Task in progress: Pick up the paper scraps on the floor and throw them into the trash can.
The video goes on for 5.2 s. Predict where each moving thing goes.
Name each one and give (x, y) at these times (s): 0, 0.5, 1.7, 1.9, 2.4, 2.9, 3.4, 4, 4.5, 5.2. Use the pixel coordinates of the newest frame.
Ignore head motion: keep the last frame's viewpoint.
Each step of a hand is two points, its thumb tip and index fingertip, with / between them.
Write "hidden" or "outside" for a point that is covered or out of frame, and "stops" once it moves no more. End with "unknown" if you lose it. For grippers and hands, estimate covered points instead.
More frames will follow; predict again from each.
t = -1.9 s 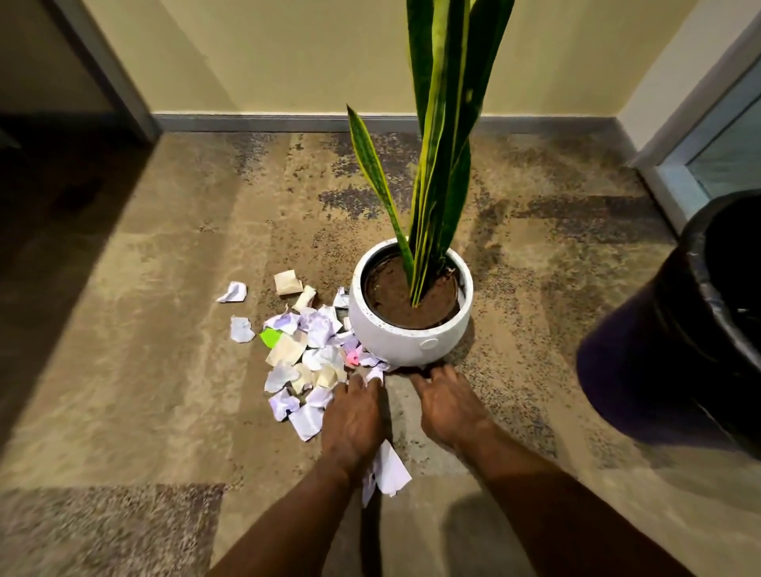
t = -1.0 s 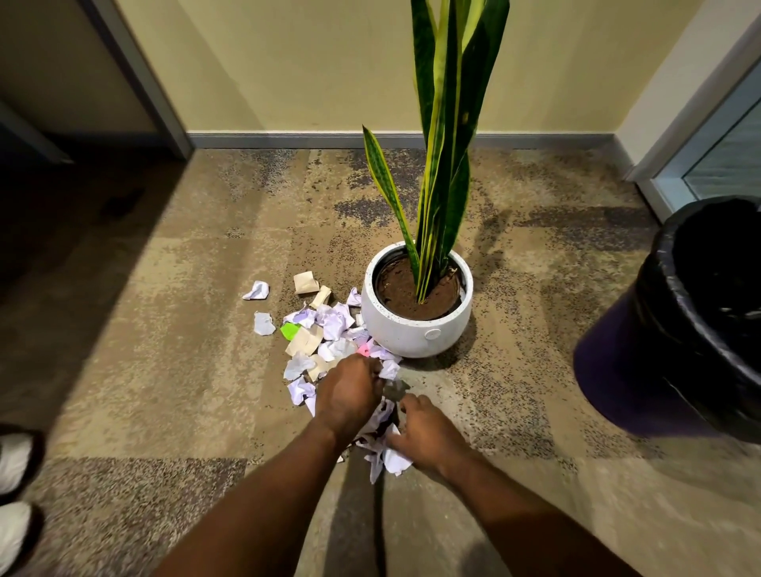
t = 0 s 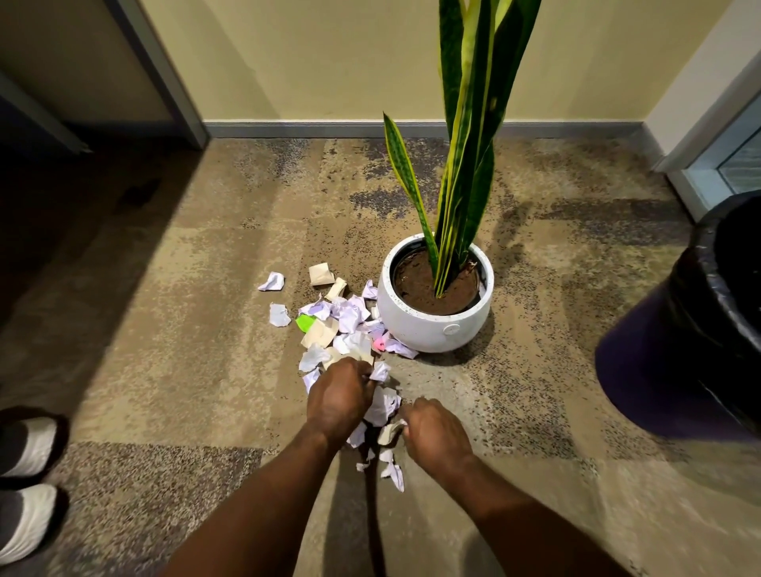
handful of white paper scraps: (378, 371) (454, 338) outside hidden hidden hidden hidden hidden hidden hidden
handful of white and beige paper scraps: (394, 429) (484, 357) outside hidden hidden hidden hidden hidden hidden hidden
handful of white paper scraps: hidden hidden hidden hidden (382, 412) (390, 389) (366, 348) (369, 359) (381, 343) (687, 182)
small bunch of white paper scraps: (391, 471) (391, 471) (391, 471) (391, 471) (391, 471) (391, 471) (358, 449) (395, 468) (421, 429) (672, 233)
left hand: (370, 378)/(373, 384) (446, 346)/(447, 353) outside outside (378, 366)/(380, 351) (386, 396)/(386, 387) (370, 352)/(375, 335) (361, 362)/(372, 345) (369, 353)/(381, 333) (639, 203)/(646, 183)
right hand: (411, 423)/(401, 413) (497, 356)/(495, 360) outside outside (425, 375)/(411, 353) (426, 387)/(416, 366) (362, 461)/(363, 440) (393, 460)/(365, 446) (425, 423)/(415, 421) (718, 232)/(706, 234)

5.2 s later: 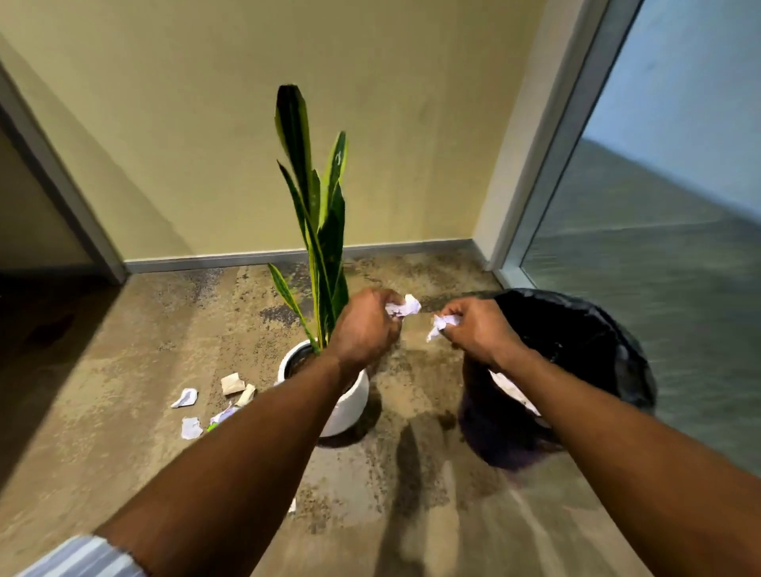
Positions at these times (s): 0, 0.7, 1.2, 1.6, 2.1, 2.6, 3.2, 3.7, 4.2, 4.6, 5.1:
handful of white paper scraps: (403, 307) (548, 326) (537, 339) (537, 349) hidden hidden hidden hidden hidden hidden hidden
small bunch of white paper scraps: (442, 325) (567, 340) (568, 342) (556, 341) hidden hidden hidden hidden hidden hidden hidden
handful of beige and white paper scraps: hidden hidden hidden hidden hidden hidden (249, 463) (255, 470) (255, 442) (271, 446) (275, 453)
small bunch of lilac paper scraps: hidden hidden hidden hidden hidden hidden (301, 438) (301, 438) (299, 439) (299, 443) (299, 453)
left hand: (397, 316)/(402, 304) (537, 331)/(537, 325) (520, 347)/(528, 322) (524, 352)/(532, 322) (503, 329)/(513, 304) (308, 400)/(313, 385) (270, 481)/(269, 481) (247, 481)/(260, 473) (267, 461)/(266, 424) (276, 453)/(276, 446) (262, 452)/(270, 454)
right hand: (443, 326)/(439, 327) (575, 343)/(586, 356) (572, 347)/(560, 342) (557, 344)/(551, 333) (523, 324)/(528, 290) (342, 411)/(335, 400) (290, 494)/(289, 490) (298, 493)/(287, 488) (299, 448)/(296, 429) (305, 458)/(299, 458) (312, 448)/(300, 445)

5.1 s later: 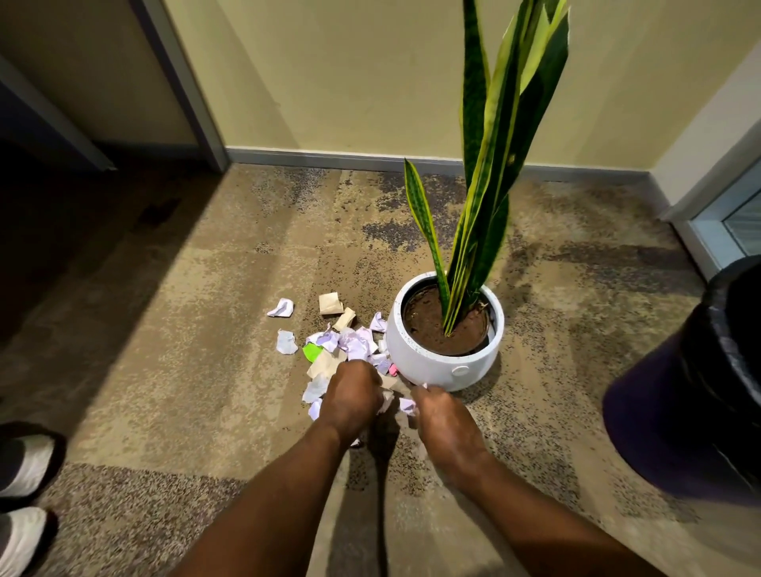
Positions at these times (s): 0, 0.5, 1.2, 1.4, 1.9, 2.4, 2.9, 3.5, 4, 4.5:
handful of beige and white paper scraps: (383, 401) (491, 374) outside outside outside hidden hidden hidden hidden hidden
small bunch of lilac paper scraps: (408, 406) (535, 356) outside outside outside hidden hidden hidden hidden hidden
handful of beige and lilac paper scraps: hidden hidden hidden hidden hidden hidden (327, 420) (328, 402) (321, 393) (330, 392)
small bunch of beige paper scraps: hidden hidden hidden hidden (384, 397) (384, 397) (384, 397) (384, 397) (375, 405) (367, 405)
left hand: (368, 395)/(378, 401) (467, 364)/(475, 365) outside outside outside outside (416, 361)/(417, 339) (351, 425)/(350, 424) (347, 404)/(335, 407) (342, 407)/(336, 417)
right hand: (426, 405)/(411, 398) (542, 364)/(527, 364) outside outside outside outside (464, 380)/(449, 359) (396, 403)/(387, 388) (382, 411)/(375, 406) (375, 399)/(360, 386)

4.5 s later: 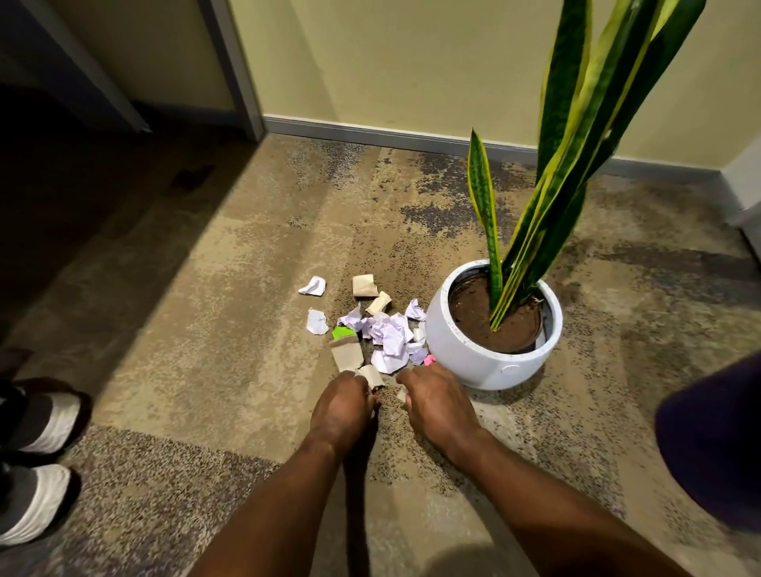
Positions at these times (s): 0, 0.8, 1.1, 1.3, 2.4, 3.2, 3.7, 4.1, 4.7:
handful of beige and lilac paper scraps: (367, 377) (336, 367) (344, 369) (344, 372) outside outside hidden hidden hidden
small bunch of beige paper scraps: (403, 395) (381, 384) (398, 410) (407, 416) outside outside hidden hidden hidden
left hand: (376, 395)/(368, 404) (344, 383)/(333, 350) (339, 373)/(335, 363) (340, 372)/(334, 368) outside outside outside outside (396, 346)/(398, 326)
right hand: (413, 390)/(397, 374) (391, 396)/(382, 390) (407, 402)/(395, 398) (416, 408)/(403, 401) outside outside outside outside (419, 355)/(414, 343)

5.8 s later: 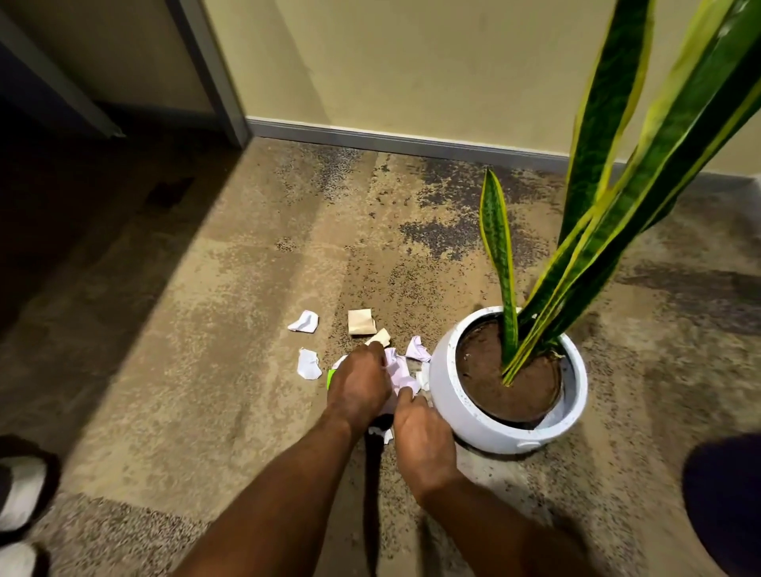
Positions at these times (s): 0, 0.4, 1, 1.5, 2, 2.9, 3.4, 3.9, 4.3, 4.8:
handful of lilac paper scraps: (394, 370) (395, 370) (375, 362) (372, 348) (366, 348) (358, 347) (376, 347) (562, 344) outside outside
small bunch of pale lilac paper scraps: (405, 394) (405, 395) (383, 407) (373, 416) (377, 414) (345, 427) (393, 445) (643, 384) outside outside
left hand: (382, 367)/(381, 362) (379, 374)/(383, 366) (375, 367)/(367, 337) (366, 351)/(360, 328) (361, 353)/(353, 327) (354, 354)/(351, 331) (371, 352)/(367, 327) (561, 358)/(558, 335) outside outside
right hand: (411, 414)/(404, 393) (409, 410)/(400, 387) (394, 406)/(386, 386) (384, 413)/(376, 396) (393, 428)/(373, 411) (354, 429)/(351, 423) (408, 438)/(393, 432) (656, 390)/(632, 393) outside outside

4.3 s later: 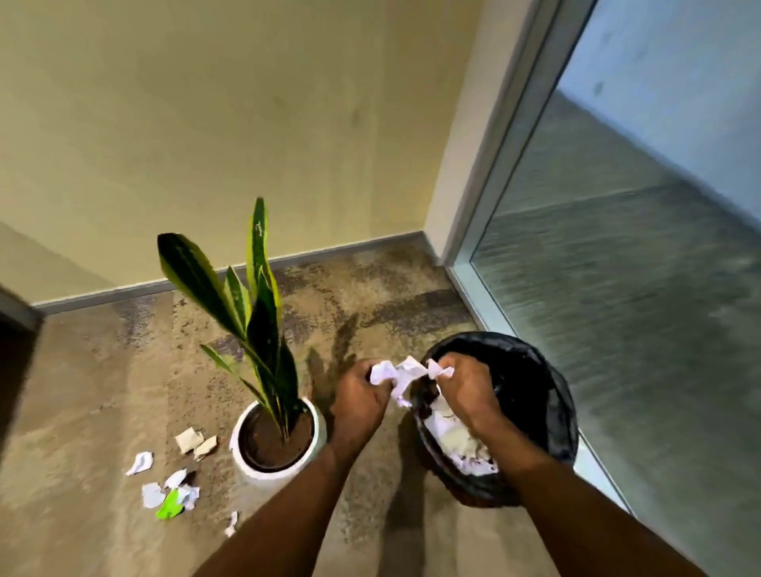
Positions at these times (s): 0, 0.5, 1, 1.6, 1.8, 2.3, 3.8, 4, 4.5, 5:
handful of lilac paper scraps: (394, 375) (467, 361) (473, 383) hidden hidden hidden hidden hidden hidden hidden
small bunch of pale lilac paper scraps: (439, 370) (514, 369) (499, 393) hidden hidden hidden hidden hidden hidden hidden
bunch of green and white paper scraps: (176, 497) (176, 497) (176, 497) (176, 497) (176, 497) (182, 494) (202, 495) (203, 481) (309, 403) (455, 373)
bunch of tiny paper scraps: (232, 523) (232, 523) (232, 523) (232, 523) (232, 523) (232, 523) (242, 505) (235, 500) (342, 401) (493, 372)
left hand: (390, 383)/(390, 374) (473, 369)/(465, 365) (479, 390)/(466, 372) (297, 426)/(307, 415) (226, 484)/(231, 466) (181, 504)/(158, 487) (188, 504)/(186, 502) (189, 491)/(190, 491) (297, 413)/(296, 407) (454, 379)/(452, 369)
right hand: (439, 373)/(437, 380) (515, 374)/(512, 368) (496, 380)/(502, 371) (310, 416)/(304, 407) (242, 477)/(234, 465) (232, 541)/(215, 533) (246, 515)/(243, 523) (228, 497)/(221, 496) (341, 406)/(331, 406) (496, 375)/(485, 374)

